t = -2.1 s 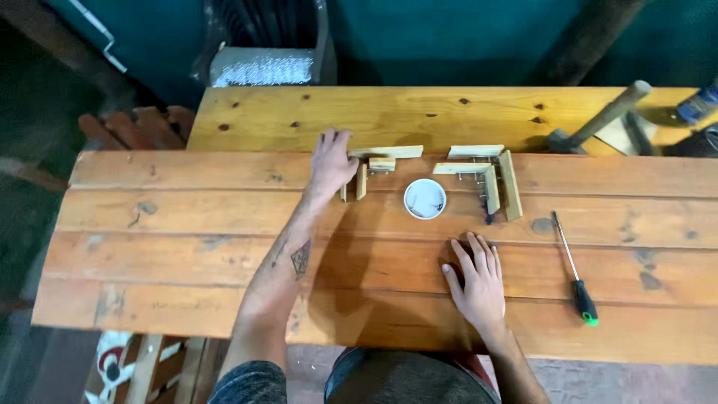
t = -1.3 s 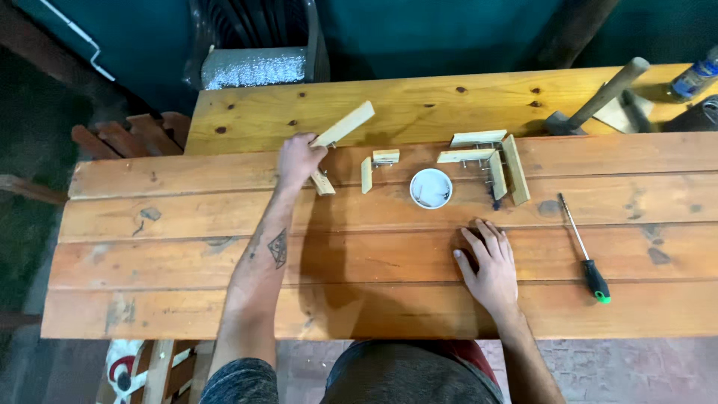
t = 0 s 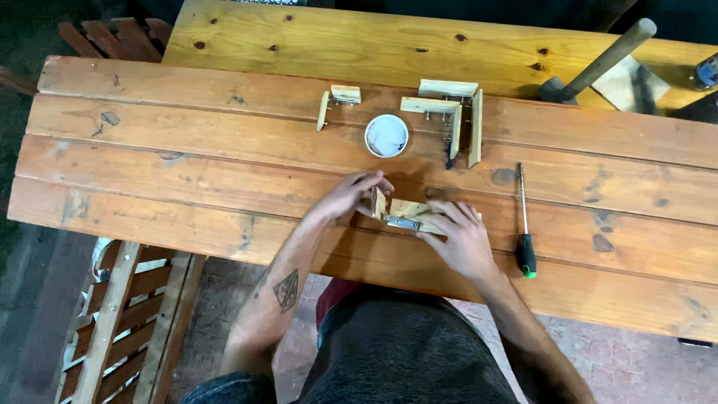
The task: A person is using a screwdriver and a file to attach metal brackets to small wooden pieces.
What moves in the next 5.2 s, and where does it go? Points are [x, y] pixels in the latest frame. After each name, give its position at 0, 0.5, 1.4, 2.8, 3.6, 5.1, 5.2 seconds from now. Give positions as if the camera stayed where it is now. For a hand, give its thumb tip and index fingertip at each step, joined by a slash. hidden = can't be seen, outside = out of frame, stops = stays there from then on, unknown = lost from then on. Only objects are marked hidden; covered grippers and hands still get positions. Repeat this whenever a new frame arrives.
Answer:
screwdriver with black and green handle: [525, 233] [525, 233] [524, 236] [444, 213] [407, 224] [424, 221] [429, 217]
short wooden piece with metal bracket: [379, 203] [385, 199] [390, 201] stops
left hand: [384, 175]/[391, 191] [397, 229]/[394, 185] [408, 219]/[392, 190] stops
right hand: [419, 232]/[421, 221] [416, 229]/[417, 215] [504, 264]/[533, 235] [457, 216]/[475, 196] [409, 223]/[406, 213] [433, 220]/[428, 211] [437, 215]/[439, 193]

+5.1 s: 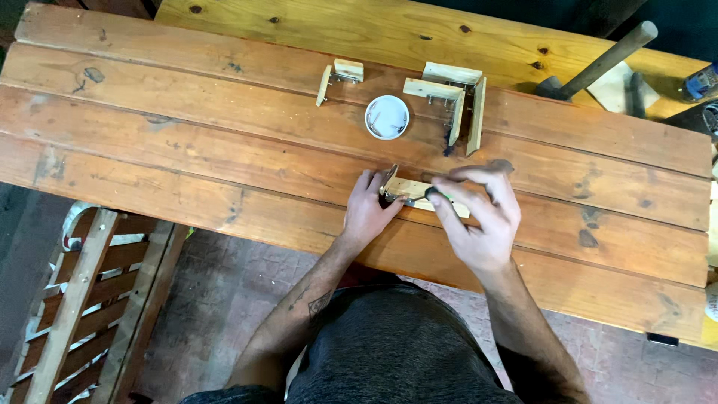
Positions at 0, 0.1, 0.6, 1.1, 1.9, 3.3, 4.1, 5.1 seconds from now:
screwdriver with black and green handle: [429, 194] [434, 190] [428, 191] [434, 190] [479, 213] [468, 212] [432, 183] [425, 179]
right hand: [437, 194]/[434, 183] [442, 188]/[447, 165] [437, 187]/[435, 173] [454, 185]/[447, 165] [414, 191]/[417, 180] [414, 201]/[415, 198] [420, 193]/[408, 146] [417, 171]/[429, 156]

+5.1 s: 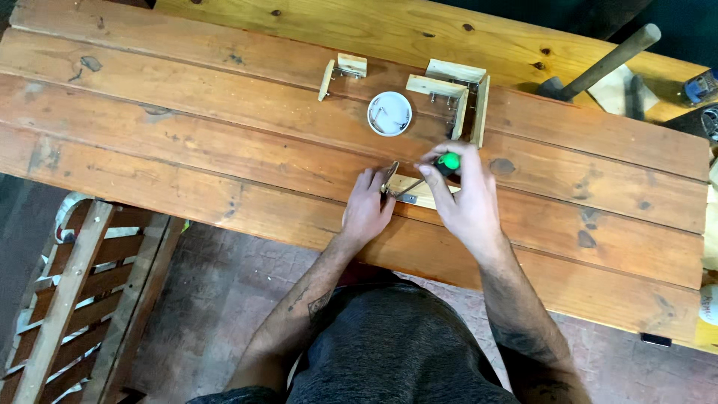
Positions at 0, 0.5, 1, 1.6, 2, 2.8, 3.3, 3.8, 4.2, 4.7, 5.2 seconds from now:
screwdriver with black and green handle: [430, 175] [431, 173] [432, 172] [427, 179] [430, 174] [418, 180] [413, 178] [411, 175] [413, 174] [412, 173] [408, 181]
right hand: [422, 166]/[434, 152] [417, 162]/[438, 151] [419, 158]/[443, 151] [411, 169]/[442, 154] [418, 163]/[451, 143] [397, 173]/[417, 157] [393, 174]/[411, 148] [396, 172]/[415, 153] [400, 171]/[421, 149] [417, 170]/[413, 152] [429, 174]/[408, 156]

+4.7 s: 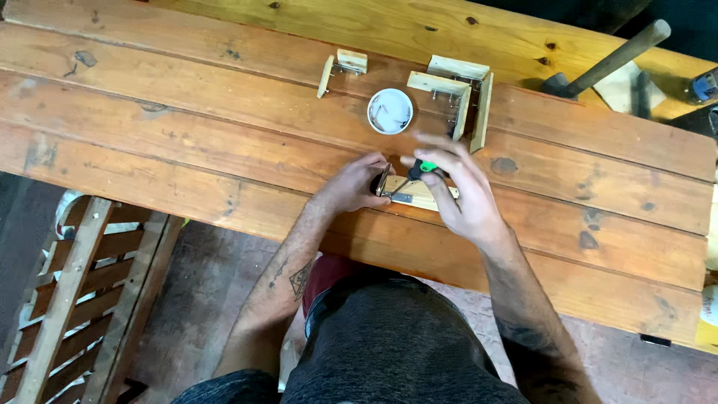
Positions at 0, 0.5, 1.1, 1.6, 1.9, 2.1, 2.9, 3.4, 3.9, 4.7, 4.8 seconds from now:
screwdriver with black and green handle: [413, 175] [409, 184] [406, 179] [402, 177] [426, 181] [451, 208] [446, 136] [487, 215] [560, 263] [480, 228] [483, 227]
long wooden piece with holes: [423, 194] [424, 194] [423, 194] [424, 194] [423, 195] [428, 197] [420, 193] [425, 194] [525, 213] [531, 212] [531, 212]
short wooden piece with metal bracket: [383, 180] [383, 178] [382, 177] [383, 177] [382, 177] [381, 178] [380, 178] [355, 156] [363, 155] [403, 225] [405, 221]
left hand: [388, 204]/[387, 180] [388, 205]/[387, 181] [389, 203]/[387, 179] [388, 203]/[389, 179] [389, 206]/[389, 180] [387, 204]/[389, 177] [389, 204]/[388, 174] [380, 176]/[375, 148] [374, 172]/[370, 134] [399, 225]/[405, 215] [400, 219]/[406, 212]
right hand: [419, 171]/[414, 153] [431, 177]/[409, 158] [422, 167]/[406, 147] [401, 178]/[398, 149] [407, 177]/[407, 158] [395, 197]/[403, 195] [395, 123]/[397, 116] [431, 208]/[427, 186] [504, 220]/[534, 209] [429, 227]/[415, 204] [426, 226]/[419, 204]

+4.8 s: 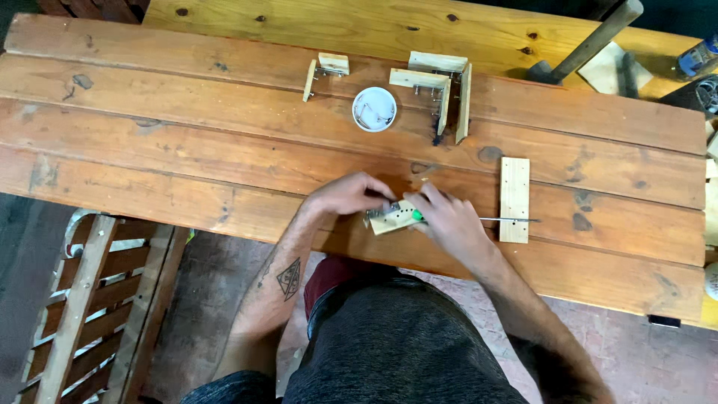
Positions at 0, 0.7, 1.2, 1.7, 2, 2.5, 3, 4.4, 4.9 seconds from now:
screwdriver with black and green handle: [471, 218] [442, 175] [439, 163] [424, 171] [415, 166] [422, 168] [417, 163] [422, 170] [430, 171]
short wooden piece with metal bracket: [395, 218] [401, 190] [405, 195] stops
left hand: [389, 215]/[395, 208] [391, 206]/[390, 172] [395, 214]/[392, 183] stops
right hand: [416, 222]/[407, 199] [419, 182]/[425, 161] [436, 156]/[438, 132] [412, 175]/[419, 140] [404, 174]/[418, 158] [420, 169]/[434, 161] [428, 161]/[427, 149] [423, 171]/[425, 154] [445, 164]/[453, 137]

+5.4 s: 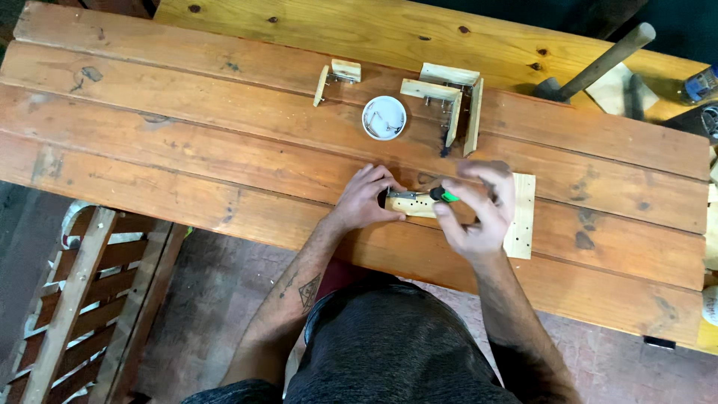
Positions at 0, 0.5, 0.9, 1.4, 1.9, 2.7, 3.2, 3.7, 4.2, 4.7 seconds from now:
screwdriver with black and green handle: [433, 193] [483, 195] [469, 219] [461, 215] [458, 171] [423, 179] [422, 180] [423, 180] [423, 180] [416, 184]
right hand: [450, 200]/[446, 184] [508, 180]/[490, 161] [410, 200]/[420, 195] [410, 204]/[420, 201] [409, 153]/[409, 147] [413, 173]/[420, 142] [417, 178]/[431, 156] [410, 177]/[431, 159] [414, 173]/[436, 158] [410, 181]/[434, 171]

